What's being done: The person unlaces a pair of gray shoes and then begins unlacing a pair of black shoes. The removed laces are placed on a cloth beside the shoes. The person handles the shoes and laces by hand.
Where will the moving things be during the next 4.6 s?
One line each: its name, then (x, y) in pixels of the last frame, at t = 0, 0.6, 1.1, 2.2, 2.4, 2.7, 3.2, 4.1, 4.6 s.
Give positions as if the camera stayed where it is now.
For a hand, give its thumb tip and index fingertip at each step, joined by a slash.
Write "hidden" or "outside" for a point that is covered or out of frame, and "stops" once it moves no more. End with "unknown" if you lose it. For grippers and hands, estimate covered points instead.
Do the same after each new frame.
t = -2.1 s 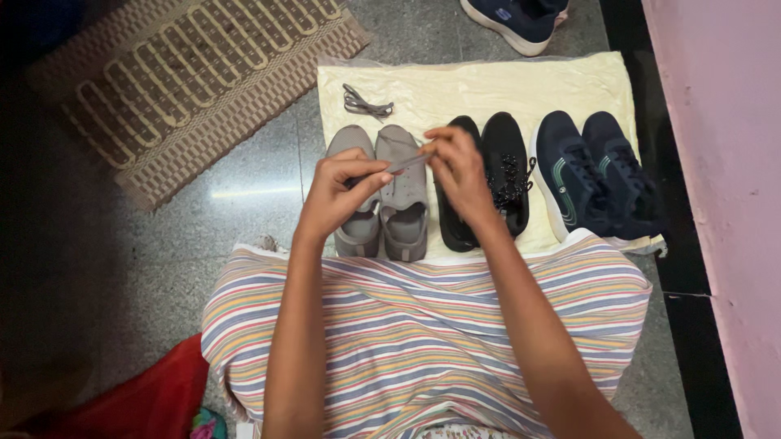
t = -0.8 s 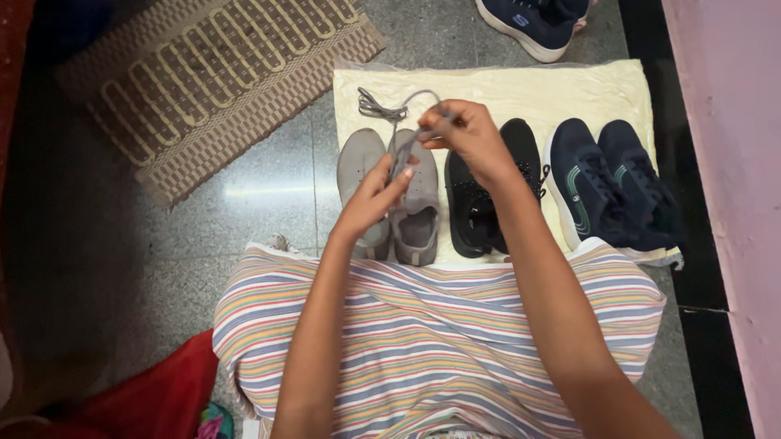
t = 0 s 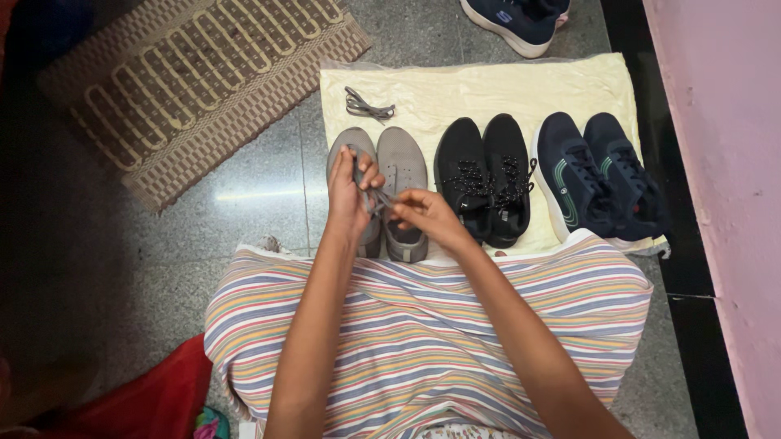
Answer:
gray shoelace: (377, 196) (397, 179) (399, 168) (393, 79) (394, 75) (381, 86) (382, 91) (384, 106) (384, 106)
gray shoe: (404, 185) (404, 185) (404, 185) (404, 185) (404, 185) (404, 185) (404, 185) (399, 202) (401, 190)
left hand: (342, 145)/(355, 153) (383, 163)/(396, 161) (389, 162)/(387, 163) (373, 166)/(384, 162) (374, 166)/(386, 163) (376, 166)/(386, 162) (375, 172)/(381, 164) (356, 219)/(356, 219) (366, 208)/(372, 210)
right hand: (396, 207)/(390, 203) (390, 198)/(400, 168) (401, 183)/(401, 181) (408, 92)/(409, 83) (404, 92)/(407, 81) (398, 107)/(395, 96) (407, 105)/(405, 90) (419, 219)/(416, 206) (412, 197)/(398, 199)

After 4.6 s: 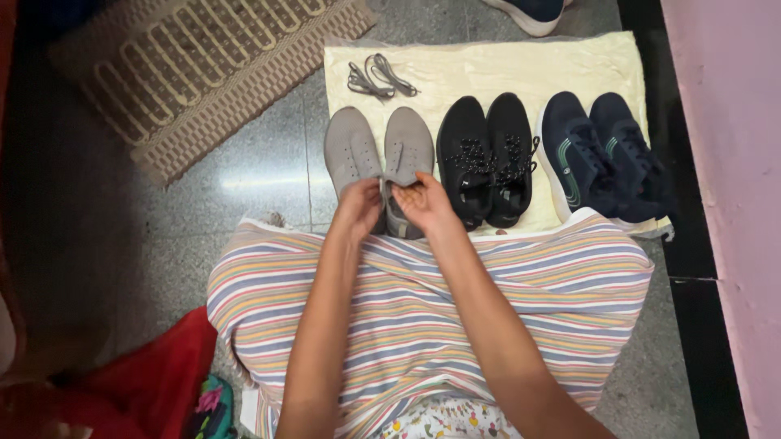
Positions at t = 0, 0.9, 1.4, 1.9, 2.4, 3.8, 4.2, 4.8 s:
gray shoe: (354, 167) (356, 165) (360, 148) (358, 150) (351, 159) (346, 162) stops
gray shoe: (409, 167) (406, 165) (413, 162) (410, 163) (403, 157) (392, 155) (389, 162) (389, 162)
left hand: (374, 184)/(380, 186) (364, 176)/(358, 165) (345, 173)/(362, 154) (325, 168)/(353, 147) (316, 176)/(344, 154) (344, 171)/(352, 166) (355, 181)/(357, 169) (382, 194)/(391, 175)
right hand: (419, 173)/(405, 176) (415, 182)/(411, 171) (458, 176)/(420, 163) (453, 170)/(415, 160) (441, 154)/(403, 149) (402, 154)/(389, 162) (405, 167)/(383, 163) (459, 203)/(456, 184)

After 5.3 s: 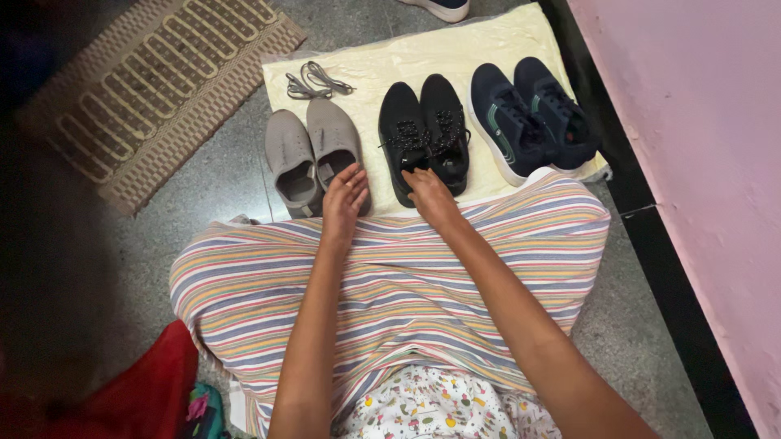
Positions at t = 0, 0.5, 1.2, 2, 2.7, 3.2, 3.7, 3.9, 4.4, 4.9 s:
left hand: (349, 182)/(355, 166) (384, 175)/(388, 161) (387, 149)/(393, 127) (395, 159)/(394, 151) (382, 152)/(389, 151) (397, 165)/(392, 158) (400, 171)/(396, 168) (400, 171)/(397, 168) (397, 171)/(387, 147) (397, 167)/(390, 147)
right hand: (411, 194)/(404, 172) (415, 184)/(404, 169) (414, 190)/(402, 168) (416, 169)/(412, 157) (421, 143)/(425, 141) (431, 137)/(434, 134) (434, 145)/(425, 143) (425, 143)/(426, 137) (429, 140)/(430, 137) (434, 131)/(434, 130)

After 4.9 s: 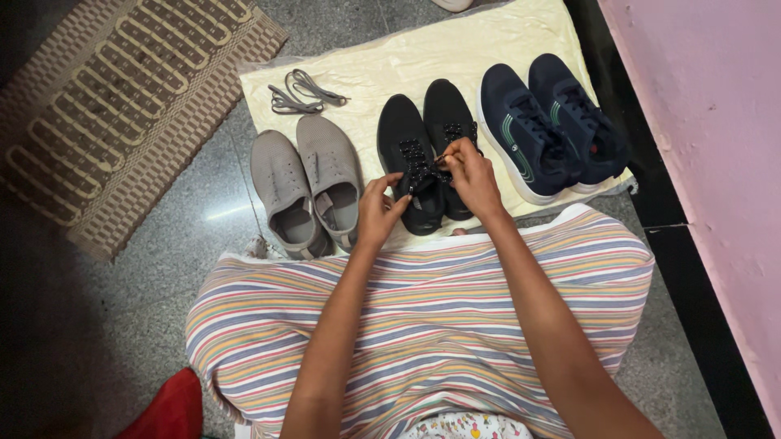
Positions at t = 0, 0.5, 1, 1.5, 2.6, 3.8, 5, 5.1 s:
left hand: (409, 197)/(399, 174) (412, 179)/(408, 170) (410, 160)/(409, 156) (420, 184)/(406, 146) (414, 178)/(410, 160) (385, 163)/(387, 155) (412, 182)/(416, 169) (413, 182)/(415, 174)
right hand: (449, 158)/(449, 156) (443, 174)/(443, 165) (433, 172)/(434, 163) (433, 171)/(437, 167) (496, 134)/(490, 135) (440, 175)/(440, 157) (430, 180)/(425, 168) (429, 181)/(424, 168)

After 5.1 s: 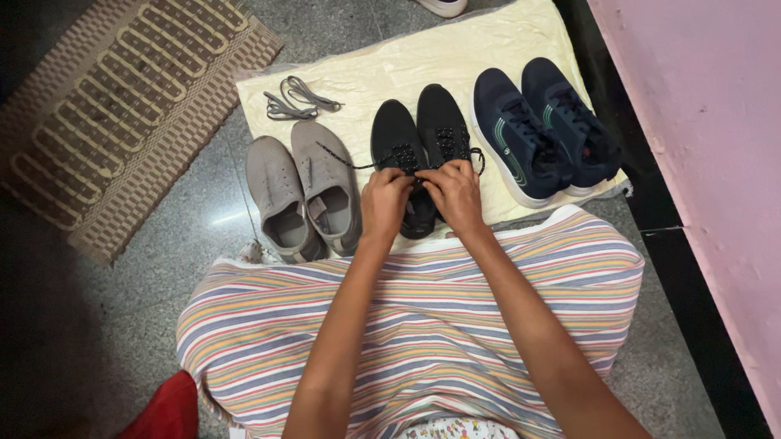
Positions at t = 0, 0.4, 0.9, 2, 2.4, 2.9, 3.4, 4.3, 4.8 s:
left hand: (409, 186)/(411, 178) (391, 177)/(393, 173) (407, 192)/(405, 175) (326, 135)/(335, 129) (312, 155)/(321, 148) (346, 171)/(342, 163) (385, 175)/(389, 167) (400, 165)/(400, 161) (412, 174)/(409, 165)
right hand: (425, 185)/(420, 173) (431, 175)/(431, 170) (433, 185)/(430, 164) (426, 187)/(432, 180) (483, 147)/(483, 149) (533, 138)/(543, 131) (508, 155)/(498, 175) (434, 194)/(443, 186) (435, 189)/(441, 185)

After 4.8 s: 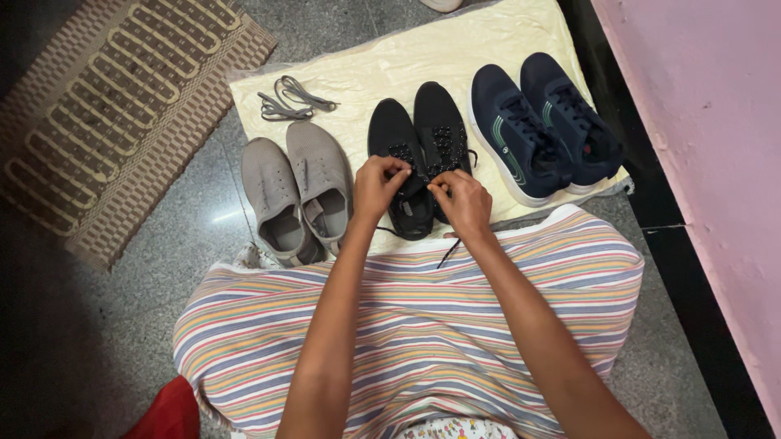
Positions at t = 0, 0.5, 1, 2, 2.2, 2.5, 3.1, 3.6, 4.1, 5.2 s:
black speckled shoelace: (408, 167) (401, 165) (405, 162) (402, 162) (408, 171) (403, 162) (399, 162) (410, 174) (405, 161) (391, 160)
left hand: (405, 173)/(402, 163) (379, 156)/(381, 153) (407, 171)/(412, 160) (384, 157)/(379, 136) (402, 164)/(412, 137) (404, 172)/(404, 165) (365, 154)/(369, 154) (401, 168)/(421, 144) (398, 162)/(396, 159) (351, 151)/(356, 150)
right hand: (429, 188)/(435, 184) (427, 192)/(435, 190) (429, 183)/(435, 179) (423, 191)/(424, 178) (423, 191)/(424, 178) (424, 191)/(428, 180) (424, 191)/(429, 183) (426, 186)/(427, 177) (428, 183)/(433, 178) (415, 177)/(429, 173)

